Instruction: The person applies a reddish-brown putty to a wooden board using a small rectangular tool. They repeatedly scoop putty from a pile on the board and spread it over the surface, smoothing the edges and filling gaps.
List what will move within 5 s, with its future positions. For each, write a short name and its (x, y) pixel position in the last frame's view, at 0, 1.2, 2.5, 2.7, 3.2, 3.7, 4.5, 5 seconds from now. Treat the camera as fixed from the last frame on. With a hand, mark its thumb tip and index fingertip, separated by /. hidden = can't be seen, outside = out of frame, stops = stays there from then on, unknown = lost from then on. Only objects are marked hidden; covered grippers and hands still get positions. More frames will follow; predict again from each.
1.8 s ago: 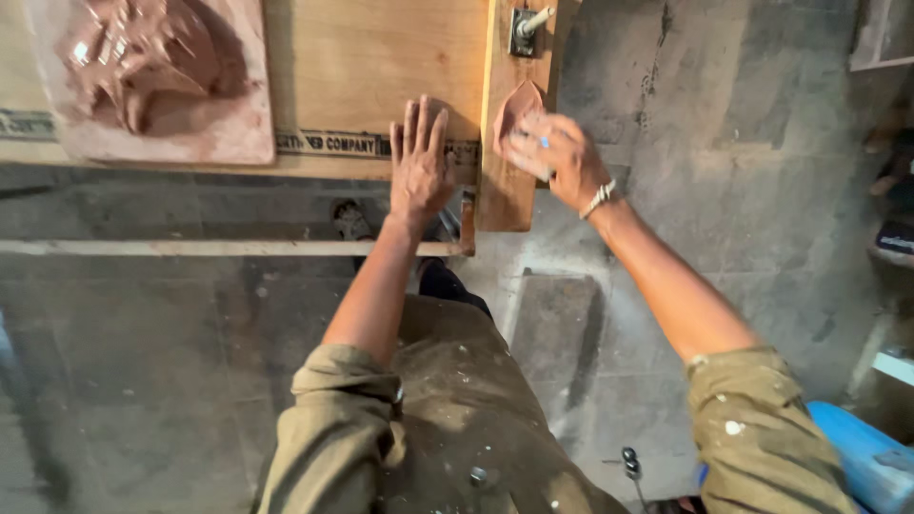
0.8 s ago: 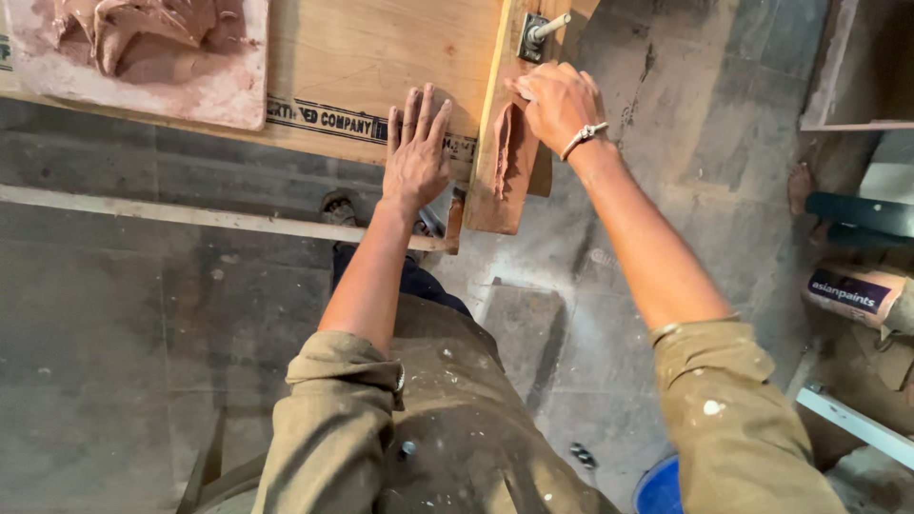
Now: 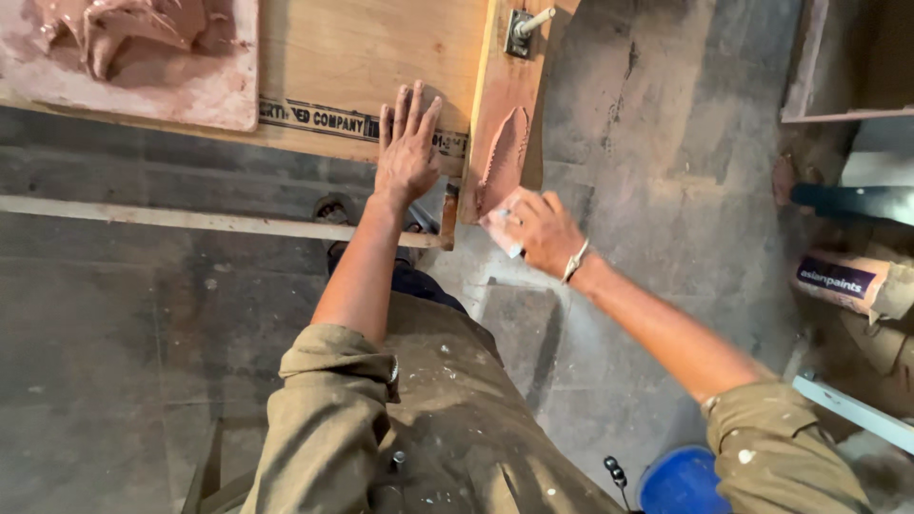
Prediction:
small rectangular metal putty scraper: (506, 223) (521, 155) (526, 84) (515, 92) (474, 81) (470, 100) (493, 127) (502, 139)
left hand: (426, 153)/(435, 99) (429, 157)/(437, 104) (422, 156)/(430, 99) (421, 150)/(429, 92) (427, 130)/(420, 84) (430, 137)/(431, 84) (421, 141)/(431, 86) (420, 142)/(430, 88)
right hand: (519, 233)/(501, 214) (535, 157)/(524, 146) (542, 97)/(527, 82) (532, 105)/(512, 92) (488, 85)/(483, 77) (483, 106)/(468, 95) (495, 135)/(480, 130) (513, 157)/(499, 127)

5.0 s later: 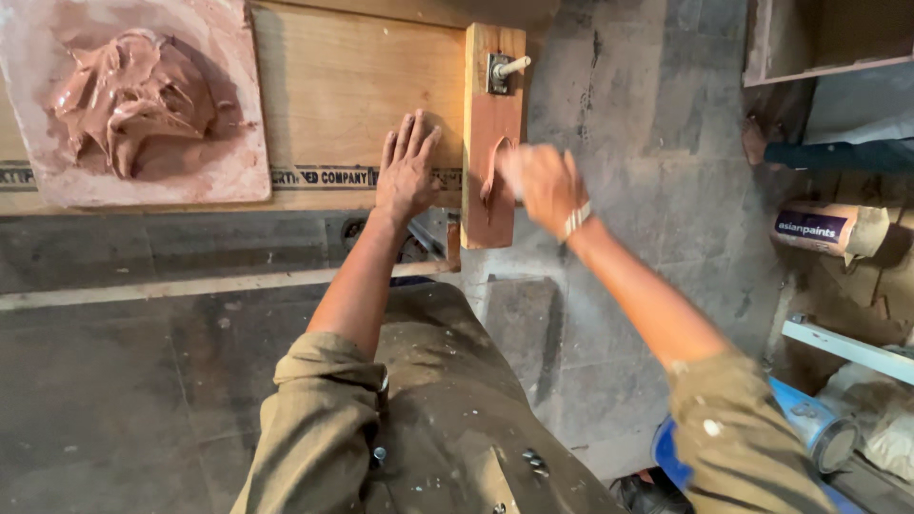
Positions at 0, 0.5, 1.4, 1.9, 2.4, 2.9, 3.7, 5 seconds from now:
small rectangular metal putty scraper: (510, 171) (525, 253) (549, 189) (564, 62) (568, 57) (570, 53) (555, 131) outside
left hand: (431, 180)/(435, 130) (453, 172)/(453, 124) (467, 164)/(460, 148) (487, 162)/(466, 148) (480, 159)/(458, 152) (479, 158)/(456, 144) (473, 158)/(450, 142) (602, 66)/(578, 68)
right hand: (523, 186)/(506, 161) (531, 250)/(518, 244) (569, 182)/(552, 180) (582, 45)/(546, 67) (584, 47)/(558, 54) (592, 39)/(556, 49) (587, 121)/(554, 120) outside

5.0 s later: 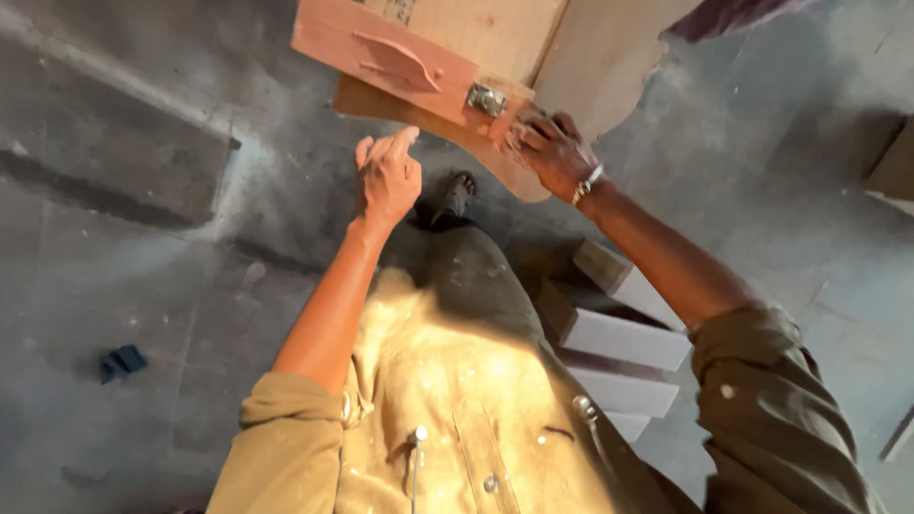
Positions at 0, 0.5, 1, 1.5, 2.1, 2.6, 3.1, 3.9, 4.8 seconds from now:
small rectangular metal putty scraper: (516, 133) (536, 145) (507, 152) (494, 162) (479, 152) (490, 121) (484, 94) (432, 98) (461, 116)
left hand: (406, 159)/(413, 133) (387, 176)/(394, 150) (389, 181)/(397, 157) (396, 183)/(399, 160) (413, 185)/(413, 164) (428, 198)/(425, 178) (451, 211)/(444, 186) (453, 253)/(434, 238) (468, 254)/(452, 240)
right hand: (528, 159)/(513, 144) (552, 163)/(527, 142) (521, 175)/(512, 164) (508, 177)/(489, 164) (493, 166)/(473, 161) (504, 136)/(478, 127) (495, 101)/(463, 93) (456, 91)/(434, 102) (486, 113)/(467, 129)

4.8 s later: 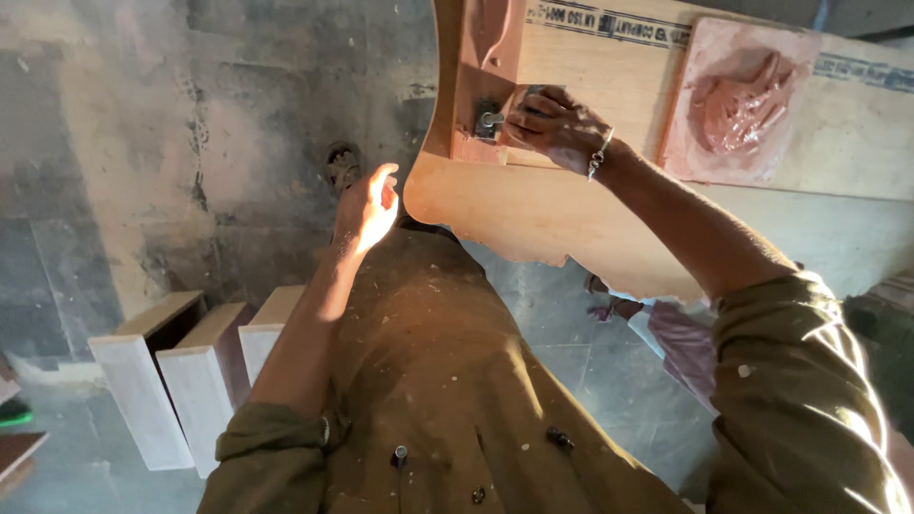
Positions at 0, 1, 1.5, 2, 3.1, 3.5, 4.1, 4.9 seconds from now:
small rectangular metal putty scraper: (520, 114) (525, 113) (513, 64) (493, 148) (427, 45) outside outside outside
left hand: (389, 192)/(392, 167) (387, 181)/(389, 156) (385, 182)/(387, 159) (384, 170)/(386, 146) (393, 73)/(400, 67) outside outside outside
right hand: (533, 138)/(511, 127) (542, 142)/(510, 131) (525, 76)/(511, 61) (501, 160)/(484, 149) (443, 114)/(451, 74) (442, 81)/(499, 58) (454, 38)/outside (437, 16)/outside

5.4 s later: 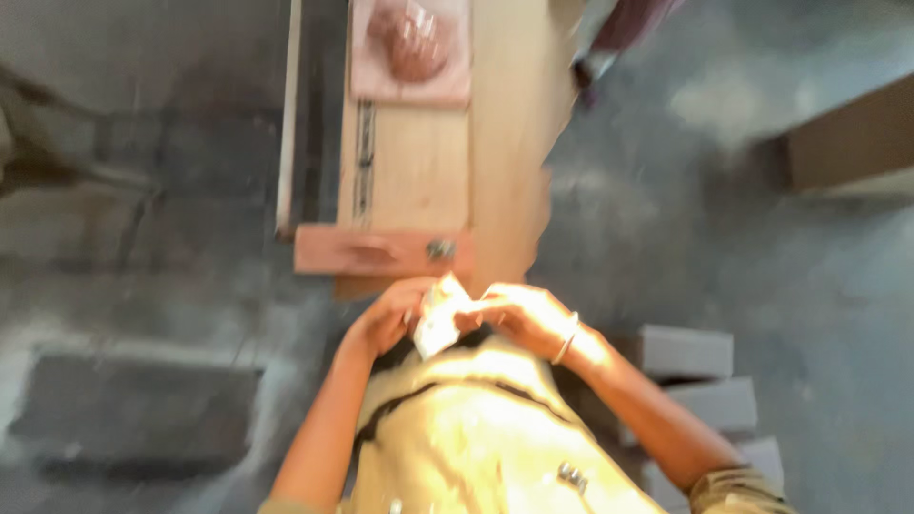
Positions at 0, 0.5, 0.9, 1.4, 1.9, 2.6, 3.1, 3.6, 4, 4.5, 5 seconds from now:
small rectangular metal putty scraper: (440, 316) (397, 313) (376, 310) (378, 317) (357, 326) (420, 217) (414, 229) (373, 216) (348, 217) (399, 225) (351, 214)
left hand: (424, 305)/(447, 292) (374, 304)/(401, 294) (355, 299)/(382, 292) (364, 299)/(403, 291) (339, 309)/(378, 298) (350, 254)/(354, 260) (318, 223)/(321, 232) (321, 201)/(328, 205) (329, 213)/(332, 218) (305, 215)/(308, 225) (299, 175)/(305, 186)
right hand: (489, 323)/(469, 317) (477, 280)/(497, 250) (475, 301)/(496, 262) (399, 341)/(399, 277) (395, 355)/(376, 294) (423, 218)/(424, 213) (425, 217)/(430, 222) (377, 223)/(378, 199) (345, 238)/(349, 211) (402, 226)/(406, 219) (354, 213)/(358, 194)

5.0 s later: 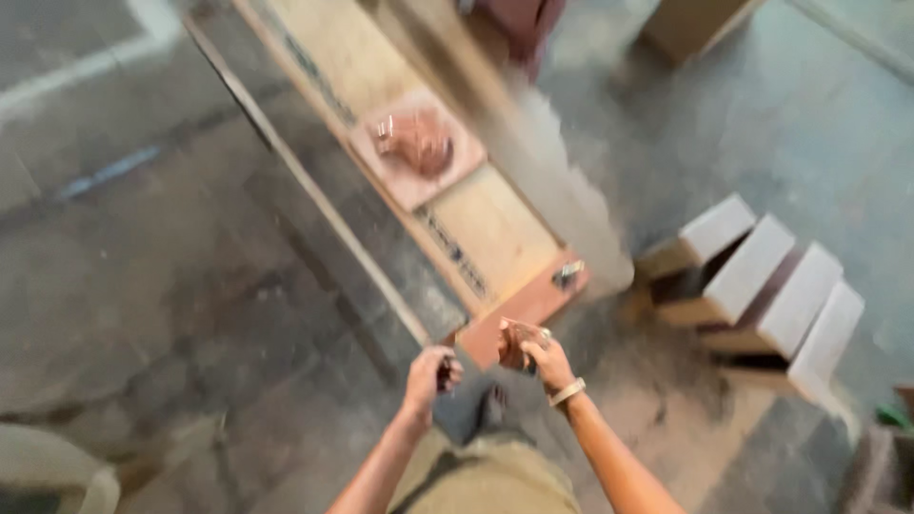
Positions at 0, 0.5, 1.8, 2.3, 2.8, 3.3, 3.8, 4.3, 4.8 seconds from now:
small rectangular metal putty scraper: (521, 344) (536, 294) (596, 349) (593, 342) (593, 344) (604, 358) (557, 355) (498, 370) (488, 377)
left hand: (440, 349)/(450, 353) (526, 320)/(532, 305) (574, 344)/(597, 328) (569, 341)/(591, 318) (571, 343)/(593, 321) (580, 357)/(608, 332) (536, 353)/(569, 330) (474, 359)/(514, 342) (466, 361)/(510, 355)
right hand: (525, 341)/(509, 325) (560, 306)/(542, 292) (679, 342)/(649, 315) (686, 340)/(659, 311) (683, 340)/(657, 309) (659, 358)/(628, 327) (638, 355)/(609, 334) (549, 399)/(525, 342) (535, 415)/(526, 366)

